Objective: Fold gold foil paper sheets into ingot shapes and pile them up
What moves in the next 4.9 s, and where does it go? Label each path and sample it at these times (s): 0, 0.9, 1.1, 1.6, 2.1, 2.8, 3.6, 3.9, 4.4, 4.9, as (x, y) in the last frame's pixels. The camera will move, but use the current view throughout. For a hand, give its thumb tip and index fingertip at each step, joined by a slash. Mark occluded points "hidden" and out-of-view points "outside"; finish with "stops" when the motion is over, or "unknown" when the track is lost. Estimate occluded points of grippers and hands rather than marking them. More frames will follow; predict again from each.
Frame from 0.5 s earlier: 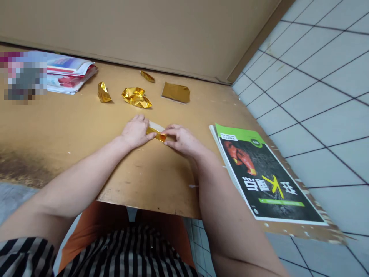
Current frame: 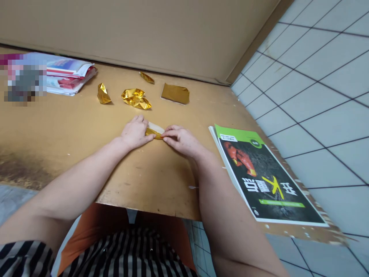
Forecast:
left hand: (154, 135)/(147, 129) (154, 132)/(146, 129) (156, 133)/(146, 129) (155, 135)/(146, 129) (153, 135)/(145, 130) (153, 135)/(145, 129) (153, 133)/(148, 133) (147, 130)/(149, 133) (143, 127)/(146, 123) (143, 127)/(146, 124)
right hand: (163, 137)/(156, 139) (160, 132)/(161, 135) (160, 132)/(161, 134) (163, 132)/(163, 133) (164, 132)/(161, 132) (158, 140)/(151, 139) (161, 135)/(158, 137) (165, 131)/(162, 133) (166, 131)/(163, 126) (165, 131)/(164, 128)

